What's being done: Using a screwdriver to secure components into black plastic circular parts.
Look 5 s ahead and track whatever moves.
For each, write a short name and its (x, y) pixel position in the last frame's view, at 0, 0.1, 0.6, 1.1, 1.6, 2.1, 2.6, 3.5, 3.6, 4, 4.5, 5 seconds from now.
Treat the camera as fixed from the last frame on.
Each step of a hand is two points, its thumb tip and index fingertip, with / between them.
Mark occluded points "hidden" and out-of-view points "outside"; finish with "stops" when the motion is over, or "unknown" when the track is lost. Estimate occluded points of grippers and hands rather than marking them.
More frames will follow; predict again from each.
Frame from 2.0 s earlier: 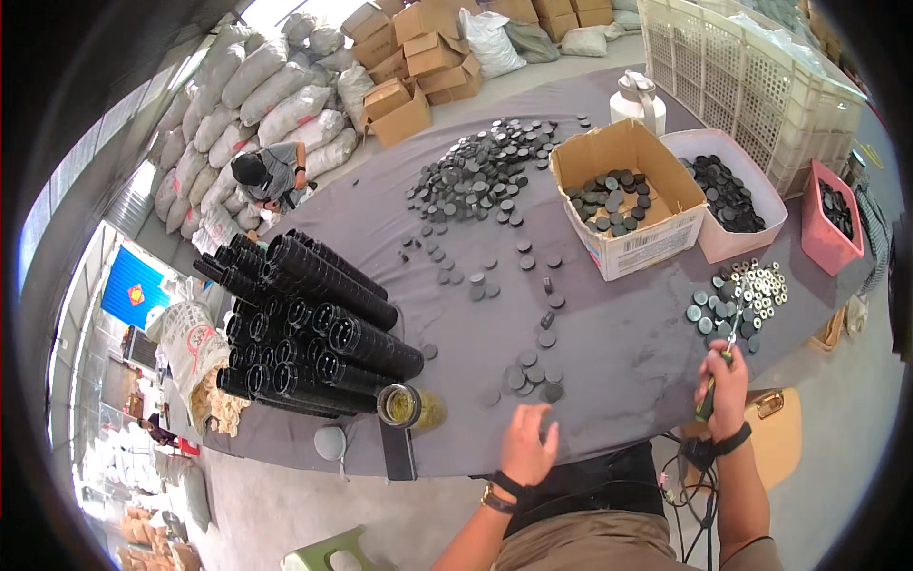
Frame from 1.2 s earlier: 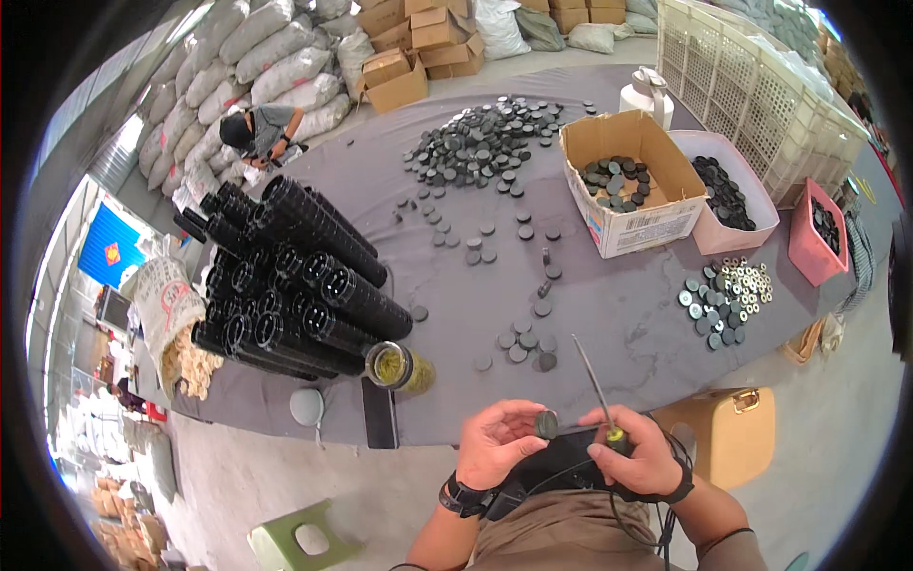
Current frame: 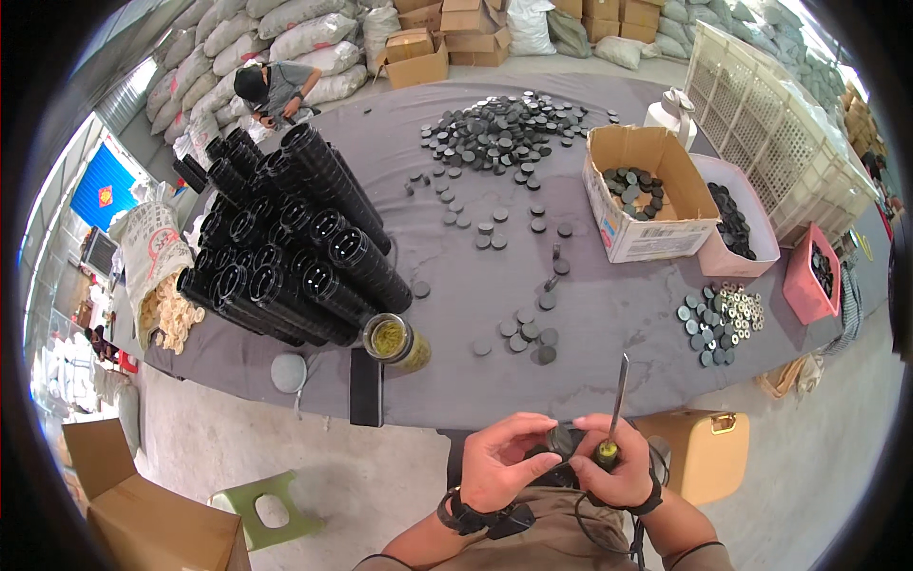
screwdriver with green and black handle: (615, 420) (610, 418) (609, 412) (590, 430) (568, 465) (570, 477) stops
black plastic round cap: (559, 441) (560, 444) (560, 449) (515, 410) (495, 411) (492, 433) (494, 440) (478, 435) (481, 438) (487, 444) (489, 444) (500, 424)
left hand: (556, 457)/(553, 424) (555, 461)/(549, 425) (555, 467)/(550, 435) (501, 417)/(510, 393) (490, 423)/(484, 396) (494, 441)/(481, 427) (481, 440)/(485, 437) (477, 439)/(468, 427) (479, 442)/(469, 429) (486, 453)/(473, 436) (489, 448)/(475, 435) (508, 442)/(497, 407)
right hand: (571, 465)/(581, 431) (577, 464)/(575, 423) (588, 453)/(587, 450) (592, 474)/(579, 450) (587, 503)/(569, 468) (591, 511)/(571, 476) (606, 517)/(584, 476) (607, 509)/(585, 474) (607, 509)/(584, 473) (609, 513)/(582, 475) (607, 505)/(586, 472) (604, 503)/(585, 468)

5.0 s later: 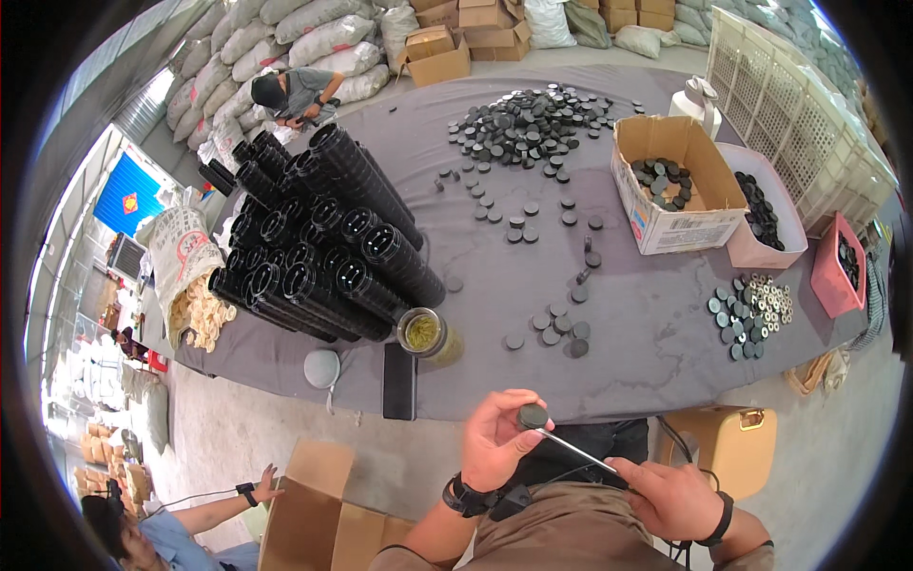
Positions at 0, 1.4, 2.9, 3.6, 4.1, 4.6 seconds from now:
screwdriver with green and black handle: (605, 465) (612, 457) (598, 481) (602, 462) (590, 457) (740, 337)
black plastic round cap: (532, 417) (534, 409) (523, 420) (527, 417) (559, 440) (584, 457)
left hand: (540, 434)/(530, 400) (518, 399)/(549, 392) (499, 407)/(533, 411) (510, 406)/(539, 408) (603, 477)/(619, 455) (593, 459)/(606, 444)
right hand: (632, 498)/(615, 462) (634, 478)/(623, 459) (623, 504)/(598, 491) (625, 490)/(612, 462) (601, 501)/(598, 462) (729, 334)/(730, 316)

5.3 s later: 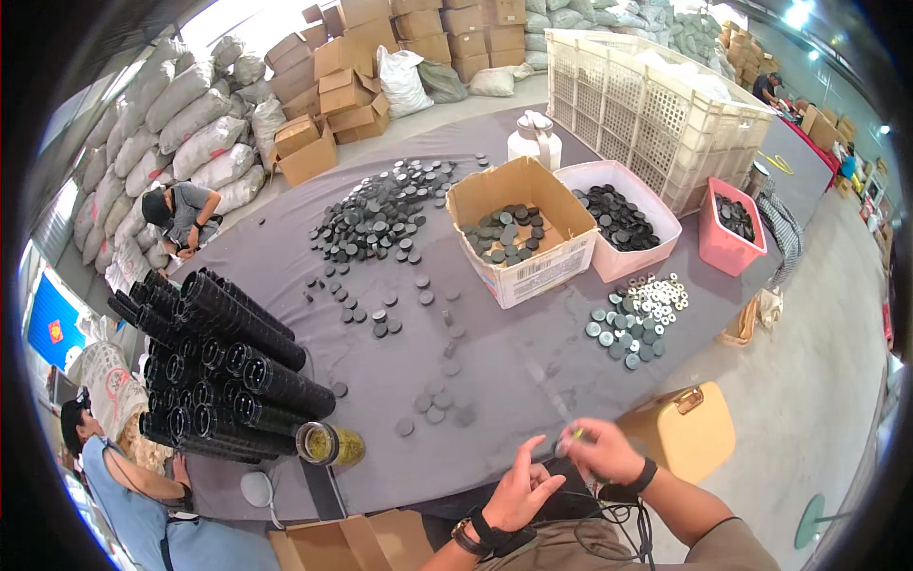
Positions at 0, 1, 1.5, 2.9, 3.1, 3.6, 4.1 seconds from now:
screwdriver with green and black handle: (573, 428) (588, 408) (515, 470) (515, 507) (507, 491) (504, 496) (522, 517)
black plastic round cap: (404, 427) (452, 472) (484, 498) (491, 537) (444, 519) (446, 519) (420, 505)
left hand: (558, 479)/(542, 442) (417, 431)/(404, 415) (514, 493)/(510, 476) (499, 534)/(500, 514) (463, 526)/(451, 498) (464, 530)/(446, 503) (426, 515)/(431, 491)
right hand: (568, 439)/(567, 439) (579, 428)/(579, 423) (516, 493)/(507, 480) (512, 537)/(504, 515) (509, 528)/(505, 503) (510, 529)/(503, 511) (538, 540)/(514, 521)

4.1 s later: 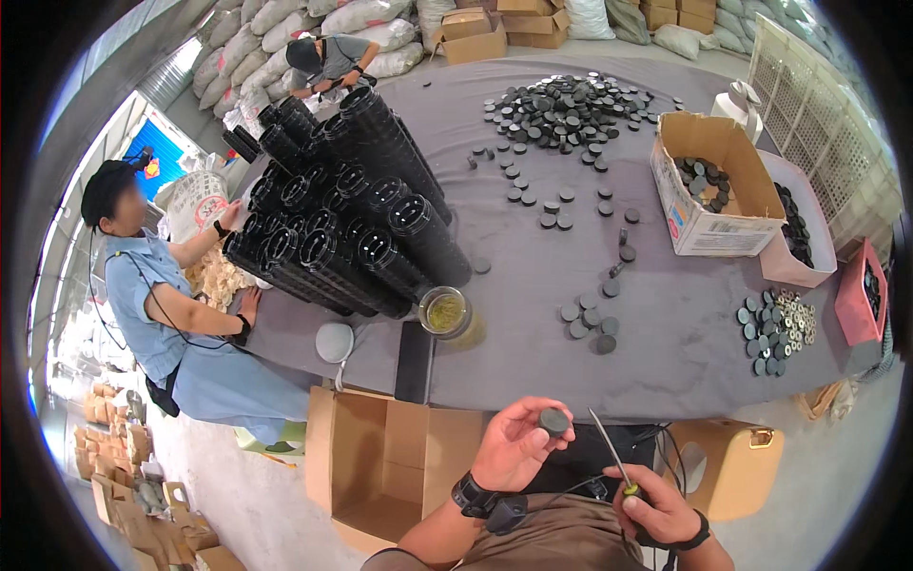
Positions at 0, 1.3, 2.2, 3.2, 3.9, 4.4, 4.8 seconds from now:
screwdriver with green and black handle: (623, 473) (617, 499) (619, 478) (605, 488) (603, 500) (602, 477) (604, 485)
black plastic round cap: (553, 421) (544, 439) (543, 435) (537, 436) (536, 430) (531, 420) (536, 426)
left hand: (542, 434)/(555, 408) (534, 442)/(552, 431) (546, 443)/(556, 421) (541, 446)/(552, 432) (531, 442)/(551, 423) (504, 395)/(545, 413) (512, 402)/(550, 422)
right hand: (626, 504)/(612, 474) (632, 533)/(621, 495) (653, 505)/(640, 476) (628, 521)/(616, 484) (627, 518)/(593, 507) (619, 517)/(610, 485) (619, 520)/(607, 493)

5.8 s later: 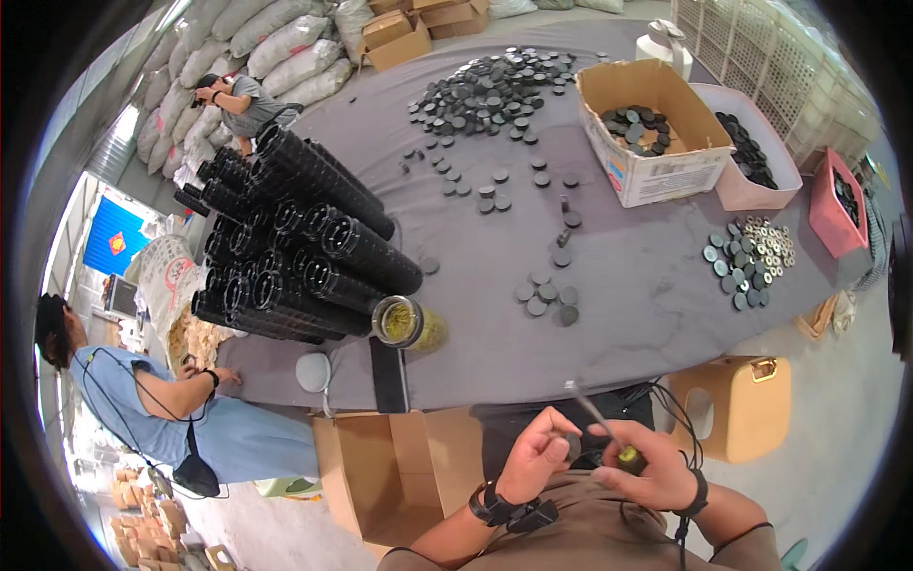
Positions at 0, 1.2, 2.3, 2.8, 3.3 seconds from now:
screwdriver with green and black handle: (609, 433) (605, 468) (596, 460) (602, 455) (609, 417)
black plastic round cap: (569, 447) (513, 419) (519, 447) (508, 444) (597, 451)
left hand: (563, 437)/(570, 434) (514, 432)/(520, 404) (544, 471)/(527, 432) (477, 439)/(516, 422) (603, 468)/(609, 438)
right hand: (599, 472)/(599, 433) (628, 501)/(612, 472) (636, 482)/(605, 454) (622, 481)/(613, 460) (610, 453)/(612, 439)

